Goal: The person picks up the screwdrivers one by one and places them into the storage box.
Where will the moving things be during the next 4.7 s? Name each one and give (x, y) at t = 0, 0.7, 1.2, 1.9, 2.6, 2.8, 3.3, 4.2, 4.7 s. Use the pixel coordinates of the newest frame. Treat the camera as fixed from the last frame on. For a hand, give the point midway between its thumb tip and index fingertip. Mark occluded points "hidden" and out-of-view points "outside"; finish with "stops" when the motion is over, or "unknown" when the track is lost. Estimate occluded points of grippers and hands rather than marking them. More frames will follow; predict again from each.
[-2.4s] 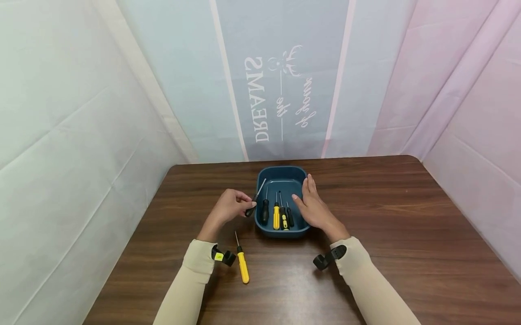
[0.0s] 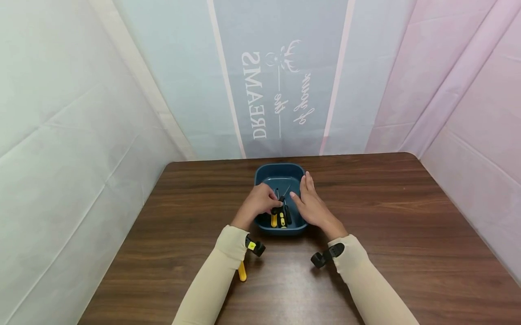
black-handled screwdriver: (282, 200) (286, 203) (288, 205) (292, 208) (294, 210) (294, 210) (295, 211) (295, 212) (293, 207)
left hand: (285, 208) (289, 211) (291, 211) (295, 211) (300, 211) (300, 211) (300, 212) (299, 209) (292, 201)

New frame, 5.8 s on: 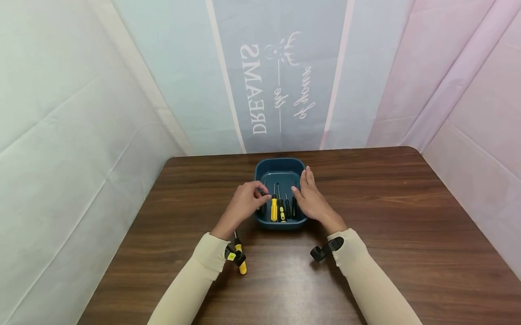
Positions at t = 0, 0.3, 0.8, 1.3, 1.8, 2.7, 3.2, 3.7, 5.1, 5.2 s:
long yellow screwdriver with black collar: (239, 251) (239, 251) (239, 251) (239, 251) (239, 251) (240, 250) (242, 249) (240, 249) (246, 237) (247, 235)
left hand: (273, 196) (266, 200) (257, 205) (253, 210) (247, 222) (241, 240) (242, 246) (242, 246) (248, 235) (249, 233)

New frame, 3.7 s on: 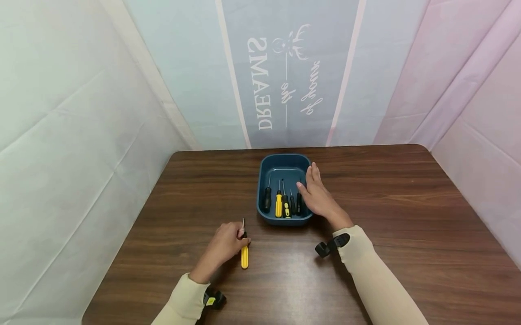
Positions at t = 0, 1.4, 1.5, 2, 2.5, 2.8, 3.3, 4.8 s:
long yellow screwdriver with black collar: (244, 246) (251, 234) (252, 232) (257, 220) (265, 211) (266, 204) (270, 200) (277, 206)
left hand: (247, 243) (253, 232) (254, 230) (258, 218) (266, 208) (269, 201) (272, 197) (283, 201)

